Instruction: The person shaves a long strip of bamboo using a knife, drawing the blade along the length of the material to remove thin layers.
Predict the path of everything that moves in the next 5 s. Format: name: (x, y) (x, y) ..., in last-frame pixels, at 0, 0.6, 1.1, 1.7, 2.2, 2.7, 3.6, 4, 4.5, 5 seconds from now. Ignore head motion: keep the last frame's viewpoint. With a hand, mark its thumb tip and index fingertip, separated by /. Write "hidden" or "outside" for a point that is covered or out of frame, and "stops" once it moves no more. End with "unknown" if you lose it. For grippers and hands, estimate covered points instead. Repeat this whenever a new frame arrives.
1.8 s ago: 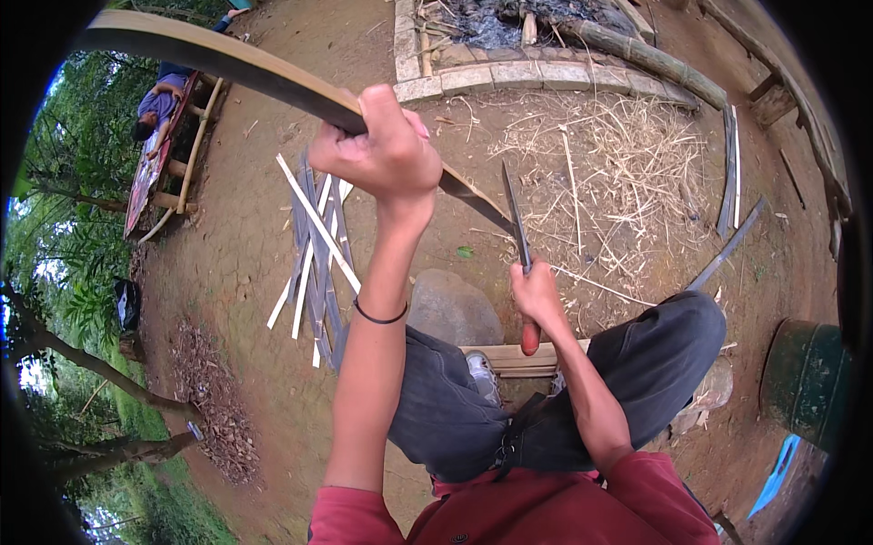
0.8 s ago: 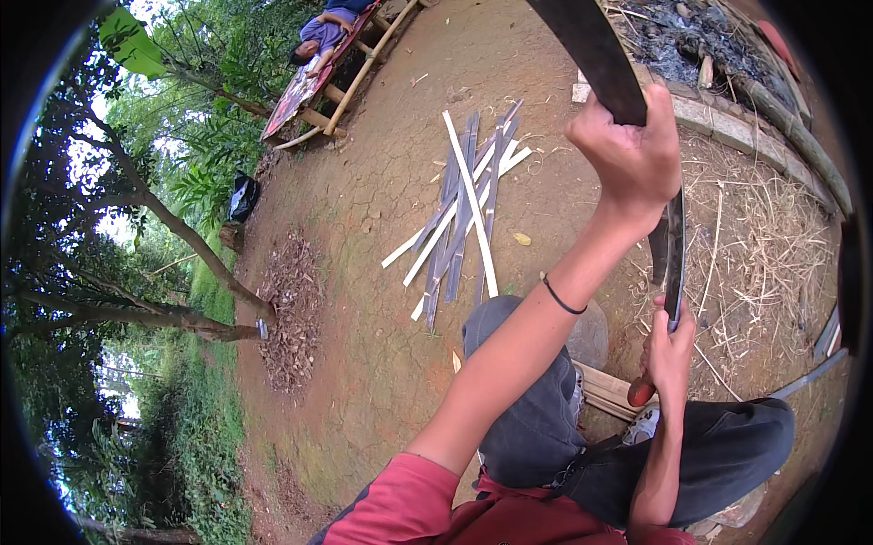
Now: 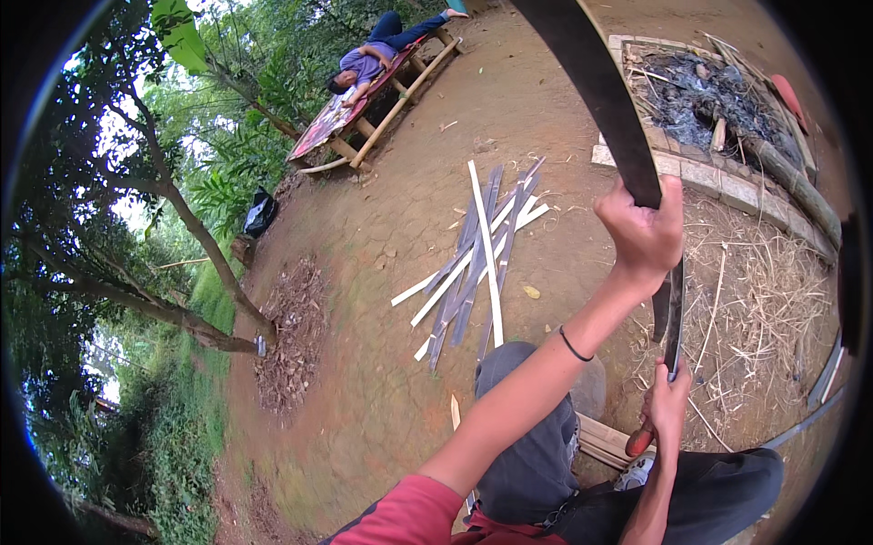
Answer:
long bamboo strip: (642, 185) (629, 169) (594, 158) (640, 173) (661, 189) (665, 188) (663, 237) (661, 239) (619, 161) (610, 167)
knife with red-brown handle: (674, 343) (665, 329) (652, 336) (669, 329) (673, 340) (673, 341) (661, 326) (660, 336) (663, 324) (660, 314)
left hand: (660, 170)/(656, 211) (654, 152)/(666, 198) (623, 142)/(622, 192) (654, 156)/(653, 200) (680, 181)/(671, 212) (684, 176)/(677, 203) (663, 161)/(649, 198) (659, 160)/(643, 194) (636, 147)/(639, 190) (632, 156)/(636, 195)
right hand: (663, 366)/(658, 363) (653, 361)/(656, 360) (642, 355)/(643, 361) (654, 356)/(652, 363) (658, 364)/(656, 366) (660, 363)/(657, 367) (650, 359)/(649, 363) (648, 358)/(646, 365) (650, 348)/(650, 354) (648, 351)/(647, 351)

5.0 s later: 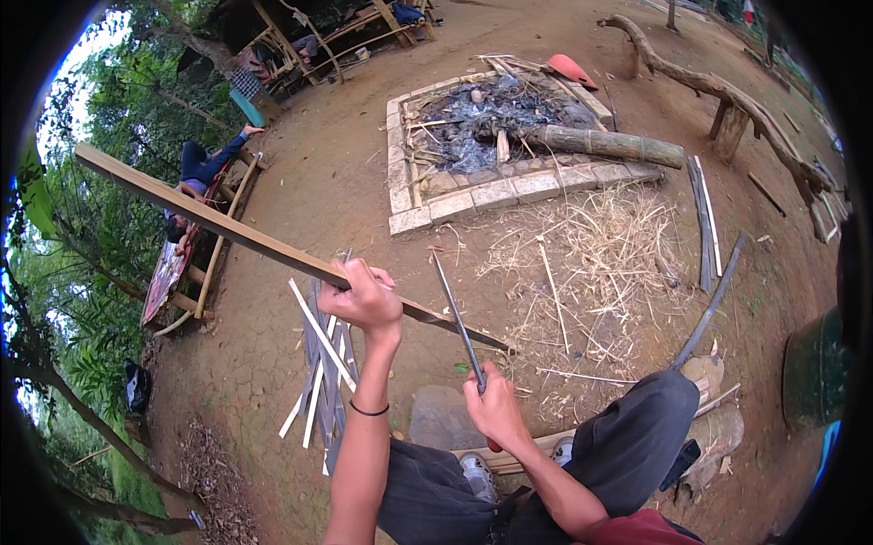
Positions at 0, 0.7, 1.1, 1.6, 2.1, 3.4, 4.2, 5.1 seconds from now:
long bamboo strip: (334, 277) (359, 276) (333, 291) (391, 296) (404, 258) (360, 226) (389, 287) (383, 324)
knife with red-brown handle: (469, 347) (516, 365) (506, 372) (503, 366) (519, 377) (542, 303) (466, 350) (455, 361)
left hand: (349, 258)/(366, 285) (371, 258)/(389, 290) (349, 263)/(368, 299) (340, 240)/(353, 278) (368, 196)/(376, 222) (350, 211)/(353, 197) (341, 246)/(369, 267) (297, 295)/(337, 302)
right hand: (473, 381)/(477, 380) (510, 376)/(516, 384) (498, 385)/(506, 390) (497, 376)/(506, 380) (516, 384)/(522, 393) (535, 318)/(534, 328) (466, 386)/(472, 383) (466, 392)/(476, 387)

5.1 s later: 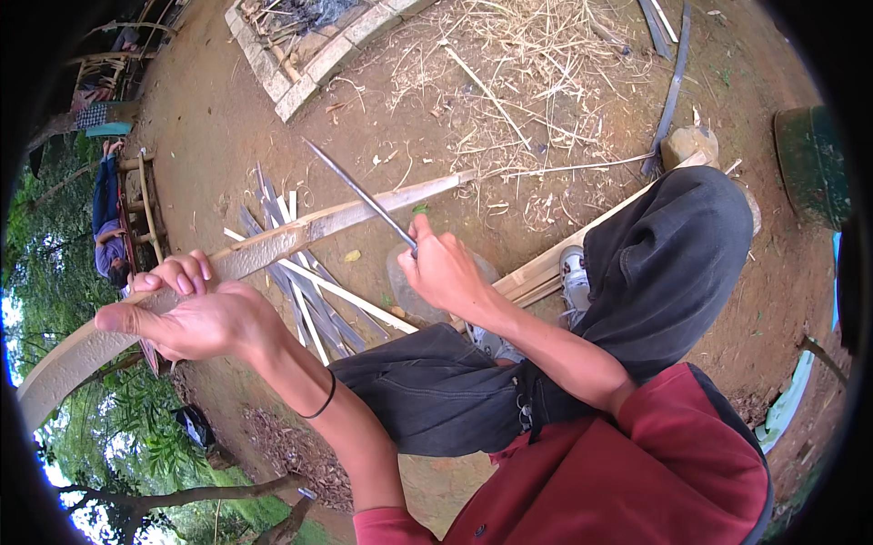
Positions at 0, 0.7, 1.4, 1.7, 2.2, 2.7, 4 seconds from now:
long bamboo strip: (221, 267) (206, 278) (210, 271) (226, 268) (231, 262) (218, 237) (192, 246)
knife with red-brown handle: (389, 221) (442, 214) (462, 210) (455, 209) (450, 202) (355, 197) (366, 219)
left hand: (101, 335)/(157, 287) (103, 348)/(155, 292) (109, 344)/(158, 280) (116, 356)/(164, 292) (112, 356)/(160, 291) (106, 258)/(146, 234) (108, 299)/(141, 247)
right hand: (420, 251)/(431, 237) (444, 232)/(455, 229) (462, 224)/(473, 223) (455, 220)/(467, 225) (443, 209)/(455, 208) (371, 216)/(385, 203) (357, 259)/(363, 237)

